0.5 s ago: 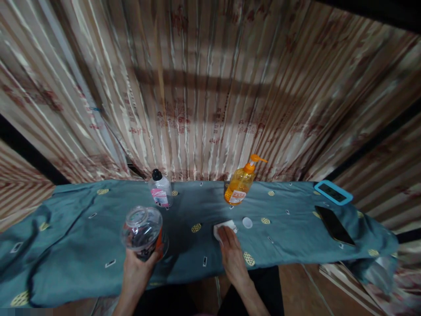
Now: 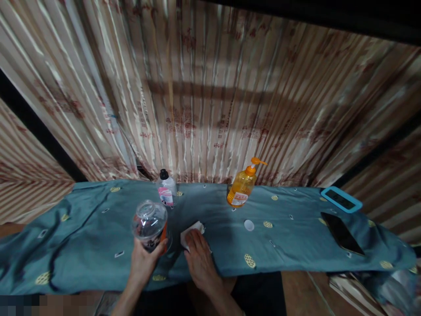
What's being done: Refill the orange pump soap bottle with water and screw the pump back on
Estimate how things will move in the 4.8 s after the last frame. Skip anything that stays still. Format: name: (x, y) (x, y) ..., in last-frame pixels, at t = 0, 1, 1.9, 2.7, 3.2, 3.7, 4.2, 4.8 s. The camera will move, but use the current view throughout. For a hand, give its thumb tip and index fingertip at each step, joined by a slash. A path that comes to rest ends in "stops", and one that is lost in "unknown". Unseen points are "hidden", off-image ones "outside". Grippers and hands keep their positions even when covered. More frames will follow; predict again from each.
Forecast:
small clear bottle with pink label: (166, 190) (191, 190) (222, 232) (252, 239) (258, 241) (224, 228) (215, 231) (216, 231)
white tissue: (192, 234) (196, 244) (193, 233) (210, 243) (212, 233) (211, 241) (203, 250) (203, 250)
black bottle cap: (164, 174) (197, 172) (231, 216) (268, 226) (281, 230) (237, 211) (219, 211) (221, 215)
left hand: (165, 236)/(148, 227) (160, 254)/(130, 239) (184, 245)/(197, 227) (204, 244)/(206, 239) (198, 229)/(200, 223) (204, 257)/(209, 252) (223, 232)/(213, 207) (225, 231)/(215, 214)
right hand: (190, 254)/(186, 236) (187, 193)/(192, 187) (220, 237)/(223, 224) (249, 243)/(253, 233) (256, 247)/(261, 238) (220, 234)/(224, 221) (216, 237)/(215, 220) (218, 222)/(215, 212)

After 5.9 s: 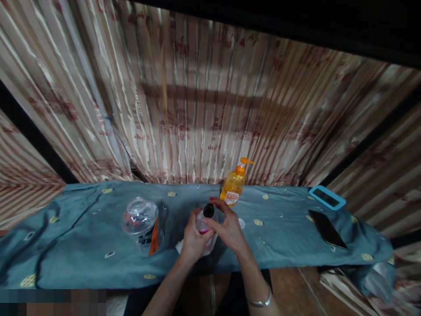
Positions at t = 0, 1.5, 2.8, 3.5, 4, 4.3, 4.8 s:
large clear water bottle: (143, 225) (143, 225) (142, 224) (137, 233) (245, 259) (242, 237) (234, 248)
black bottle cap: (209, 211) (234, 230) (230, 232) (230, 232) hidden hidden hidden
left hand: (214, 227)/(204, 211) (216, 228)/(205, 213) (216, 235)/(203, 210) (212, 230)/(203, 214) unknown
right hand: (205, 219)/(211, 204) (233, 232)/(230, 229) (125, 249)/(163, 205) (113, 260)/(134, 219) (236, 275)/(245, 242) (230, 243)/(245, 228) (219, 259)/(233, 241)

